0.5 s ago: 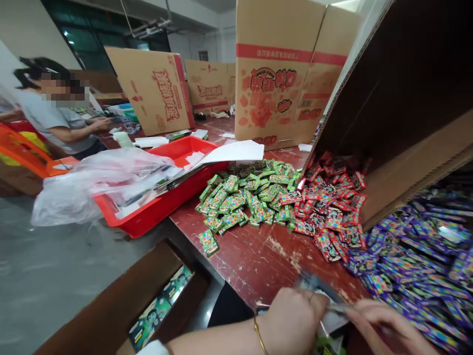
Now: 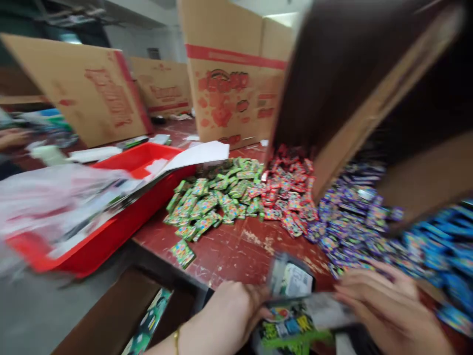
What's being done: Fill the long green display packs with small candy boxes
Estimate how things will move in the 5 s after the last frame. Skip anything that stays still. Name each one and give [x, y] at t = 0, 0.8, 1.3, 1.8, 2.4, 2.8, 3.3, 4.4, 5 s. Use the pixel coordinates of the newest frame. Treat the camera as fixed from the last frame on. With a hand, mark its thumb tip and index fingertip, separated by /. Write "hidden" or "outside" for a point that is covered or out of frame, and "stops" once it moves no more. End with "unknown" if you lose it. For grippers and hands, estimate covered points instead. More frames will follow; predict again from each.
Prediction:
long green display pack: [299, 323] [314, 251] hidden hidden [325, 293] [333, 306] [305, 289] [324, 304] [319, 299]
small blue candy box: hidden outside outside outside [358, 248] [353, 265] hidden hidden hidden
small purple candy box: hidden [407, 292] [407, 292] [407, 292] [407, 292] [407, 292] [401, 289] [339, 255] [337, 259]
left hand: [278, 310]/[280, 309] [320, 237]/[307, 232] unknown
right hand: [329, 300]/[327, 305] [327, 297]/[327, 294] [439, 293]/[433, 276] outside [372, 263]/[365, 246] [369, 278]/[355, 267] [408, 282]/[422, 285] [355, 250]/[340, 237] [342, 254]/[334, 243]

